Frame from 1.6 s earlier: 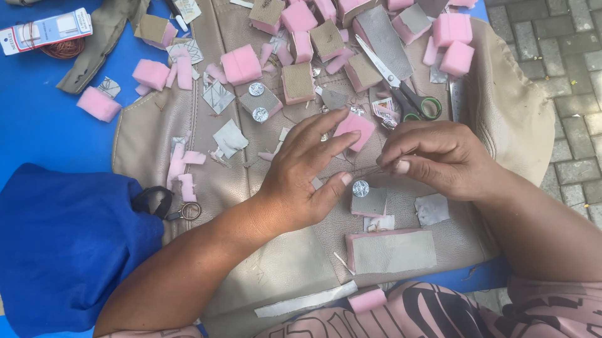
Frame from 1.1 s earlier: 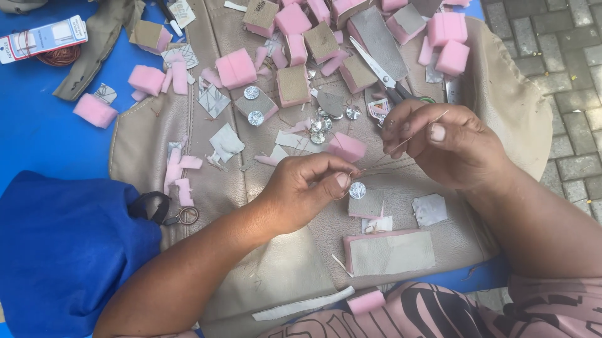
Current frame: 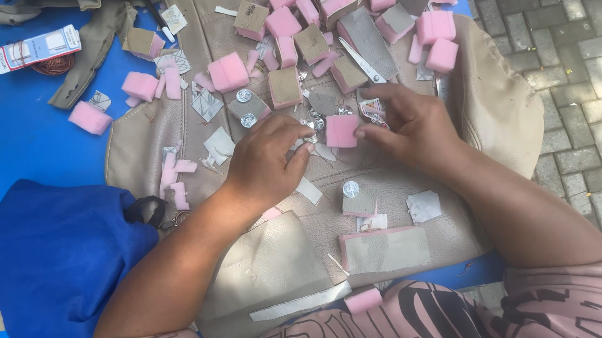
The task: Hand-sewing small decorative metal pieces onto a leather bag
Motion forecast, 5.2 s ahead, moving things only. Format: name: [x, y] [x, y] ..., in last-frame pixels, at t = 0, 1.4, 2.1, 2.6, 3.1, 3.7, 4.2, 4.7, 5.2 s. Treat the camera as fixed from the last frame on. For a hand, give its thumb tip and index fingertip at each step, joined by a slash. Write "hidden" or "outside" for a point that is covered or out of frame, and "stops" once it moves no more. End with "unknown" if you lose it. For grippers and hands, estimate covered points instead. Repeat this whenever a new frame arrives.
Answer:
long sewing needle with thread: hidden [353, 157] [357, 156] [360, 151] [352, 153] hidden hidden [340, 160] [337, 154]
grey-faced pink foam piece with silver stud: [359, 202] [359, 202] [359, 202] [359, 202] [359, 202] [359, 207] [322, 160] [312, 175] [313, 173]
round silver rhinestone button: [309, 139] [339, 161] [338, 158] [318, 155] [330, 159] [355, 148] [358, 146] [340, 165] [342, 165]
pink foam block: [342, 131] [354, 129] stops
left hand: [306, 148]/[311, 135] [331, 162]/[342, 145] [332, 163]/[339, 147] [321, 164]/[321, 153] [320, 162]/[327, 150] [349, 210]/[353, 187] [322, 171]/[324, 135] [332, 168]/[335, 165] [337, 171]/[341, 151]
right hand: [365, 125]/[372, 97] [344, 161]/[342, 148] [372, 135]/[365, 142] [371, 138]/[364, 136] [353, 153]/[349, 146] [359, 147]/[355, 143] [359, 146]/[354, 144] [347, 162]/[342, 158] [348, 159]/[343, 159]

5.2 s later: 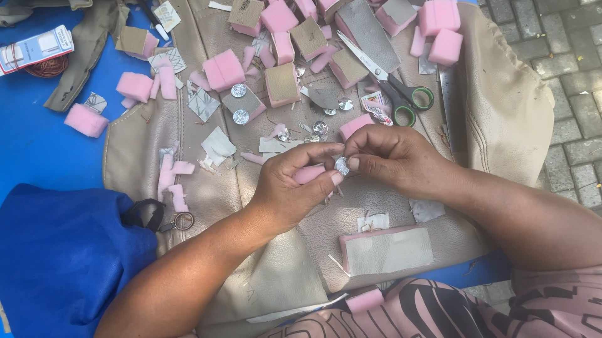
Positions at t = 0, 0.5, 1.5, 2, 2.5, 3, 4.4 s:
long sewing needle with thread: [338, 154] [334, 147] [332, 148] [336, 148] [326, 146] [325, 159] hidden
grey-faced pink foam piece with silver stud: [312, 176] [309, 173] [310, 172] [312, 173] [316, 187] [313, 178] [335, 176]
round silver rhinestone button: [342, 166] [322, 143] [321, 143] [324, 145] [336, 151] [342, 166] hidden
left hand: [337, 172]/[341, 152] [312, 142]/[319, 138] [308, 139]/[314, 146] [308, 140]/[314, 145] [326, 158]/[324, 138] [330, 159]/[329, 159] [329, 184]/[344, 156]
right hand: [349, 159]/[344, 159] [364, 145]/[349, 144] [359, 148]/[348, 150] [353, 150]/[345, 150] [354, 157]/[347, 151] [338, 170]/[335, 156] [341, 167]/[348, 166]

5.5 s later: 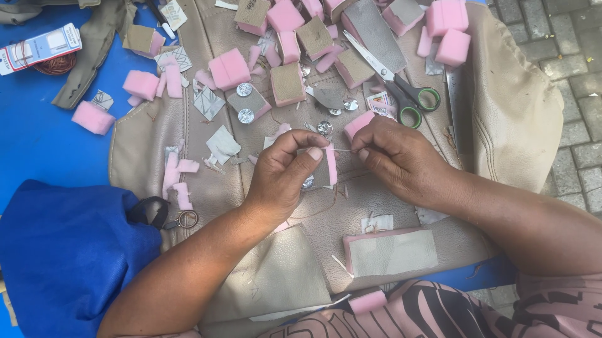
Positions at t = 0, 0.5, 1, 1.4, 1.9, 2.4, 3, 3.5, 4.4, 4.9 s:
long sewing needle with thread: [341, 150] [338, 156] [344, 154] [337, 165] [338, 163] [322, 140] [312, 148] [328, 159] [313, 139] [314, 140]
grey-faced pink foam piece with silver stud: [322, 168] [325, 171] [341, 171] [345, 177] [346, 175] [318, 153] [307, 158] [322, 164] [315, 157] [317, 161]
round silver rhinestone button: hidden hidden hidden hidden hidden [364, 146] [351, 165] [348, 166] stops
left hand: [315, 151]/[322, 145] [322, 152]/[323, 146] [333, 166]/[332, 151] [337, 172]/[336, 162] [339, 168]/[338, 161] [318, 152]/[316, 117] [309, 151]/[315, 129] [326, 161]/[333, 139] [318, 149]/[322, 130] [320, 148]/[325, 142]
right hand: [363, 143]/[349, 146] [356, 148]/[342, 152] [359, 148]/[346, 153] [356, 154]/[345, 162] [357, 149]/[346, 154] [362, 150]/[343, 132] [358, 168]/[341, 153] [351, 167]/[346, 174] [347, 177]/[336, 161] [345, 170]/[336, 165]

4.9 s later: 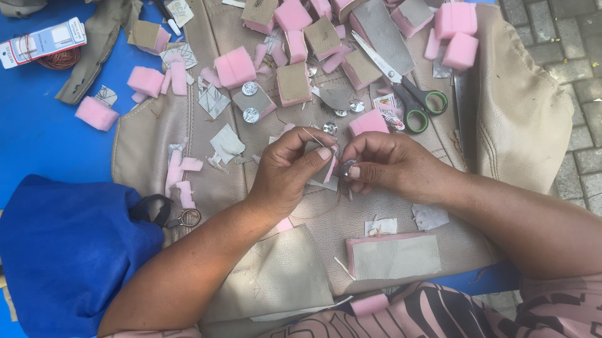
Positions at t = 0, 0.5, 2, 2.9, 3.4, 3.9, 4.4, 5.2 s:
long sewing needle with thread: [319, 142] [295, 125] [376, 151] [496, 22] [349, 145] [431, 40] [380, 111] [357, 67]
grey-faced pink foam piece with silver stud: [322, 162] [303, 147] [341, 176] [319, 191] [328, 194] [325, 192] [328, 191] [339, 203]
round silver rhinestone button: [349, 169] [357, 173] hidden [402, 141] [395, 147] [386, 155] stops
left hand: [325, 150]/[330, 144] [293, 129]/[296, 123] [350, 186]/[354, 137] [334, 193]/[335, 193] [336, 177]/[341, 186] [343, 199]/[344, 200] [342, 182]/[341, 183] [349, 208]/[355, 202]
right hand: [349, 173]/[341, 167] [357, 176]/[350, 172] [382, 147]/[375, 155] [475, 40]/[479, 44] [348, 171]/[344, 166] [425, 58]/[426, 63] [405, 112]/[395, 111] [388, 71]/[384, 60]

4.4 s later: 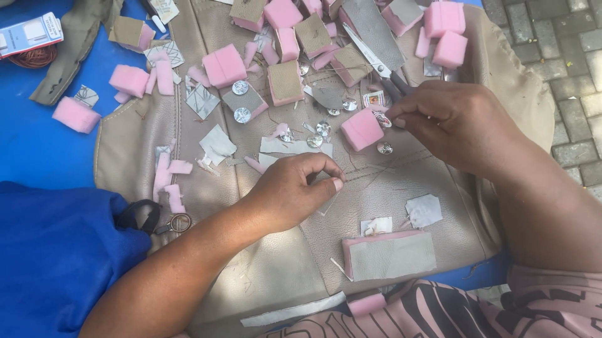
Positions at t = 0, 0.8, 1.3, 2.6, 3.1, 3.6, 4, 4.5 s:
long sewing needle with thread: [376, 111] [351, 67] [346, 55] [374, 174] [464, 82] [433, 120] [407, 153] [369, 191]
grey-faced pink foam piece with silver stud: [325, 192] [337, 204] [331, 178] [327, 205] [327, 204] [340, 221] [322, 216] hidden
left hand: [338, 183]/[338, 183] [347, 209]/[352, 202] [344, 163]/[346, 163] [343, 189]/[341, 155] [348, 203]/[352, 190] [348, 227]/[359, 202] [357, 218]/[351, 177] [359, 221]/[351, 184]
right hand: [401, 112]/[392, 111] [382, 70]/[378, 60] [388, 56]/[378, 52] [395, 155]/[393, 156] [446, 106]/[427, 105] outside [435, 147]/[422, 141] [374, 187]/[364, 188]

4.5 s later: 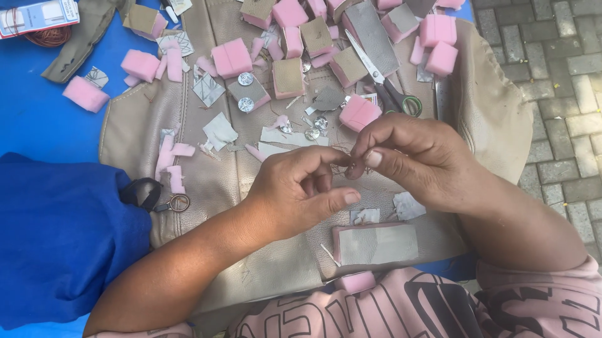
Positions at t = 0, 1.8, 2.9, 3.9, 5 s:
long sewing needle with thread: [362, 160] hidden [359, 133] [328, 131] [310, 134]
grey-faced pink foam piece with silver stud: hidden [318, 173] [314, 179] [310, 187] [310, 187]
left hand: [352, 193]/[346, 160] [322, 187]/[326, 152] [316, 185]/[322, 170] [301, 134]/[307, 128] [307, 140]/[311, 135]
right hand: [367, 155]/[358, 157] [529, 134]/[517, 79] [366, 145]/[360, 128] [328, 145]/[324, 124] [326, 150]/[330, 127]

